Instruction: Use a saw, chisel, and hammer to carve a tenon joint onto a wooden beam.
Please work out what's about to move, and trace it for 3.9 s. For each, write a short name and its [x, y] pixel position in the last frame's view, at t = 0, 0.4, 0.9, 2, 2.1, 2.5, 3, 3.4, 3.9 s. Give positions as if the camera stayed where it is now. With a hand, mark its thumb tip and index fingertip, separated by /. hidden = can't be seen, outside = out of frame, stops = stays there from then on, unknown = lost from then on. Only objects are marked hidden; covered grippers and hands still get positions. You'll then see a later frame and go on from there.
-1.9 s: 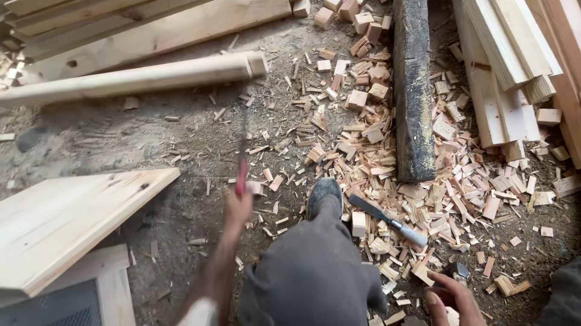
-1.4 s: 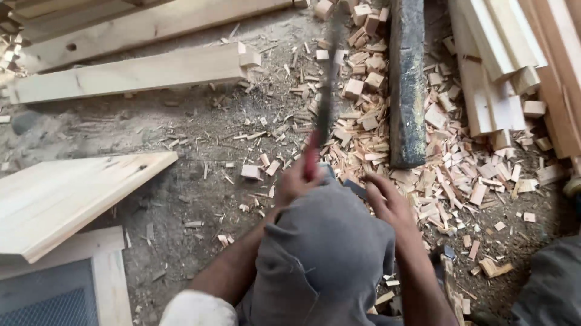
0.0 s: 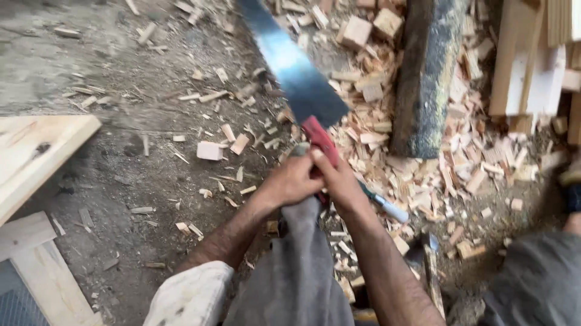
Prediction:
hand saw with red handle: [295, 74] [240, 44] outside [347, 68] [325, 59] [294, 7] outside [274, 59] [274, 75]
long pale wooden beam with tenon: outside outside outside outside outside outside outside outside [76, 1]
left hand: [323, 171]/[321, 160] [278, 123]/[276, 121] [127, 2]/[148, 25] [316, 177]/[304, 170] [304, 158]/[293, 152] [287, 147]/[278, 123] [283, 155]/[278, 146] [166, 72]/[167, 72] [174, 49]/[155, 6]
right hand: [316, 156]/[309, 156] [279, 156]/[284, 121] [315, 189]/[314, 174] [302, 159]/[300, 142] [297, 162]/[294, 143] [305, 82]/[303, 78] [274, 42]/[269, 57] [308, 140]/[304, 148] [308, 151]/[303, 158]

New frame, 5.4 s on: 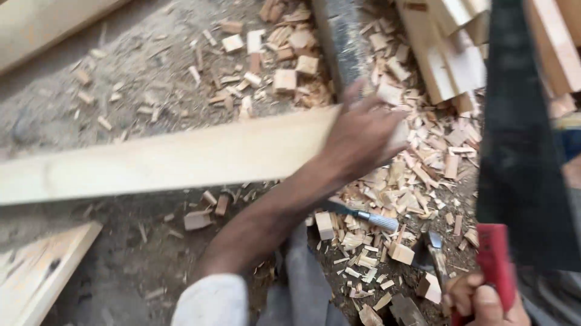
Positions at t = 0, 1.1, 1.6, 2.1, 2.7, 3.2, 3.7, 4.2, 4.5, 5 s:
hand saw with red handle: [517, 154] [422, 148] [392, 115] [447, 241] [407, 178] [414, 241] [504, 195] [472, 188] stops
long pale wooden beam with tenon: [186, 158] [206, 127] [189, 137] [188, 141] [199, 168] [191, 170] [199, 168] [196, 174] [196, 185] [202, 174]
adze hammer with wooden handle: [438, 261] [438, 261] [438, 261] [438, 261] [438, 261] [438, 261] [438, 261] [409, 268] [407, 245] [409, 207]
left hand: [413, 149]/[405, 117] [358, 103]/[325, 70] [347, 101]/[317, 69] [340, 99]/[315, 75] [327, 134]/[341, 107] [339, 147]/[345, 105] [341, 139]/[341, 104] [333, 153]/[330, 118] [327, 168]/[322, 138] [321, 164]/[324, 135]
right hand: [484, 288]/[476, 276] [424, 232]/[410, 249] [391, 180]/[380, 196] [425, 325]/[417, 322] [406, 265]/[397, 281] [421, 316]/[412, 309] [472, 237]/[480, 249] [419, 271]/[410, 266] [412, 268]/[396, 253] [424, 228]/[395, 231]

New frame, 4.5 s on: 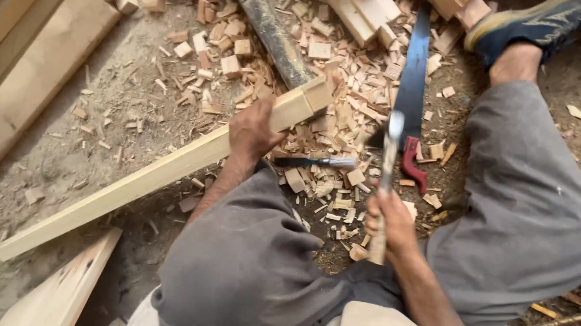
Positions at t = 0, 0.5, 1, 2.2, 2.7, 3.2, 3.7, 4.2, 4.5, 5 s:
long pale wooden beam with tenon: [168, 170] [172, 161] [178, 159] [173, 158] [169, 158] [169, 159] [169, 157] [167, 161] [164, 153] [160, 149]
adze hammer with wooden handle: [386, 177] [369, 132] [406, 106] [341, 145] [347, 126] [339, 124] [333, 138] [334, 153] [369, 164] [391, 163]
left hand: [286, 127]/[270, 100] [281, 125]/[270, 97] [289, 126]/[269, 100] [281, 123]/[266, 94] [276, 129]/[266, 97] [288, 132]/[265, 98] [278, 127]/[269, 96] [274, 128]/[266, 101] [274, 135]/[263, 91] [256, 133]/[254, 87]
right hand: [384, 191]/[369, 183] [376, 148]/[354, 160] [411, 139]/[381, 147] [345, 159]/[328, 167] [351, 142]/[336, 153] [347, 146]/[331, 159] [341, 155]/[323, 168] [344, 162]/[331, 172] [378, 179]/[361, 191] [395, 180]/[378, 190]

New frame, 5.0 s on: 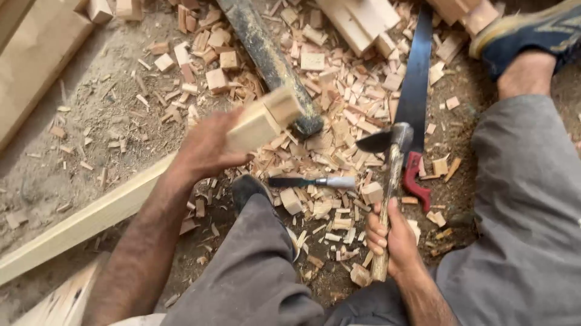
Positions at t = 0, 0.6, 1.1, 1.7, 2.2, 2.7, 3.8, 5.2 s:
long pale wooden beam with tenon: [141, 188] [160, 194] [168, 188] [159, 191] [160, 194] [159, 187] [152, 188] [168, 169]
adze hammer with wooden handle: [390, 190] [369, 150] [347, 150] [364, 124] [393, 118] [398, 109] [420, 159] [382, 140]
left hand: [244, 158]/[238, 107] [242, 136]/[220, 121] [243, 136]/[223, 122] [241, 138]/[220, 122] [241, 139]/[219, 123] [238, 135]/[219, 121] [232, 121]/[223, 120] [275, 150]/[256, 95]
right hand: [395, 201]/[377, 211] [370, 170]/[351, 185] [350, 168]/[331, 184] [364, 154]/[342, 166] [407, 145]/[371, 159] [410, 140]/[376, 149] [424, 180]/[401, 194] [389, 160]/[363, 174]

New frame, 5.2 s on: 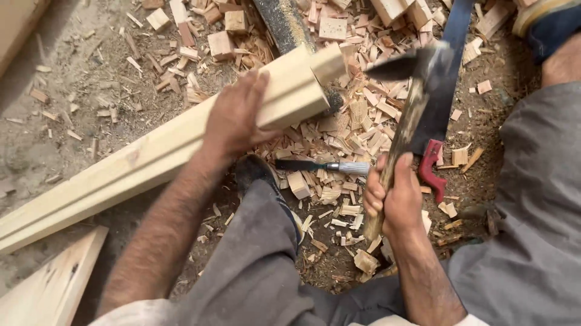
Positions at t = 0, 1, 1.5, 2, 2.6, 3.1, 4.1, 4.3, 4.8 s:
adze hammer with wooden handle: [406, 131] [494, 148] [482, 144] [486, 128] [363, 121] [358, 125] [363, 123] [470, 130] [432, 119]
left hand: [282, 135]/[263, 71] [284, 130]/[259, 72] [283, 126]/[258, 69] [280, 124]/[257, 68] [281, 128]/[257, 72] [279, 122]/[255, 67] [273, 117]/[252, 63] [278, 114]/[254, 60] [278, 118]/[254, 62]
right hand: [412, 156]/[380, 168] [516, 138]/[450, 145] [511, 127]/[446, 131] [511, 112]/[443, 113] [377, 141]/[359, 136] [365, 142]/[347, 151] [372, 129]/[344, 140] [478, 114]/[428, 114] [447, 123]/[408, 142]

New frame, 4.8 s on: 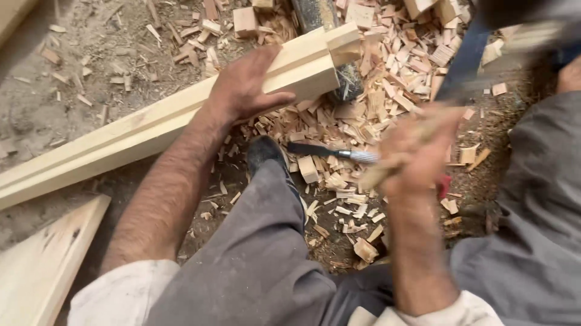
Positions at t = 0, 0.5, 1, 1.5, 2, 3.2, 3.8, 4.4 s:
hand saw with red handle: [465, 62] [465, 62] [465, 62] [465, 62] [465, 62] [468, 62] [446, 165] [345, 56]
long pale wooden beam with tenon: [168, 125] [166, 119] [165, 116] [175, 117] [172, 118] [146, 140] [148, 118] [152, 111]
adze hammer with wooden handle: [463, 91] [443, 80] [377, 98] [418, 142] [424, 129] [408, 176] stops
left hand: [294, 99]/[276, 42] [299, 105]/[277, 45] [298, 101]/[276, 41] [292, 99]/[270, 53] [273, 60]/[258, 79] [289, 62]/[252, 38] [285, 56]/[247, 23] [282, 34]/[238, 26]
right hand: [465, 112]/[425, 129] [440, 120]/[400, 130] [381, 124]/[355, 135] [422, 183]/[402, 199] [417, 174]/[402, 181] [456, 147]/[462, 153] [431, 266]/[413, 270] [365, 127]/[365, 149]

